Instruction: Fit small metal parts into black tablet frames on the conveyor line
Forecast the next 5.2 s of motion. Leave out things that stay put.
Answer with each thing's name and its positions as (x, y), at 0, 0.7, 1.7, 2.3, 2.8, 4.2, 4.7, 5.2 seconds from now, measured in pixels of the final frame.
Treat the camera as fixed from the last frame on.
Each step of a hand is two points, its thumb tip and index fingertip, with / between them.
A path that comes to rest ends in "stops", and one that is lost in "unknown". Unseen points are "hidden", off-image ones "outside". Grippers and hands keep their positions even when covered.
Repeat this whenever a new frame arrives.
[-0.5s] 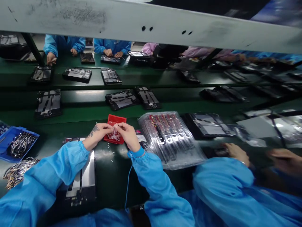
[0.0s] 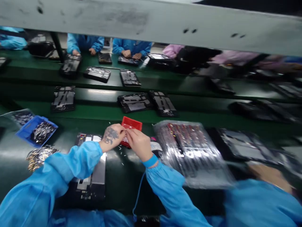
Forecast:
small metal part: (126, 130) (89, 134) (77, 158) (75, 157) (76, 158) (77, 155) (82, 154) (82, 153)
left hand: (126, 133)/(129, 134) (87, 135)/(90, 133) (72, 158)/(72, 159) (74, 159)/(73, 159) (74, 159)/(72, 161) (75, 158)/(75, 159) (74, 161)/(83, 157) (74, 160)/(83, 156)
right hand: (128, 133)/(124, 131) (84, 143)/(85, 149) (80, 158)/(82, 164) (77, 156)/(76, 158) (79, 155)/(79, 158) (79, 154)/(79, 154) (84, 150)/(84, 151) (83, 147)/(83, 151)

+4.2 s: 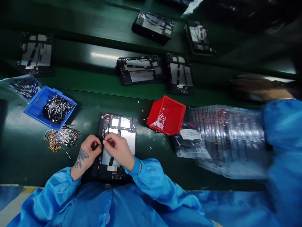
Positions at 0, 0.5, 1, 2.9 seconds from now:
black tablet frame with silver panel: (118, 147) (118, 147) (118, 147) (112, 79)
left hand: (100, 145)/(100, 146) (99, 147)/(108, 143) (98, 147)/(108, 142) (105, 98)/(107, 86)
right hand: (106, 142)/(105, 142) (110, 137)/(110, 138) (109, 134)/(109, 138) outside

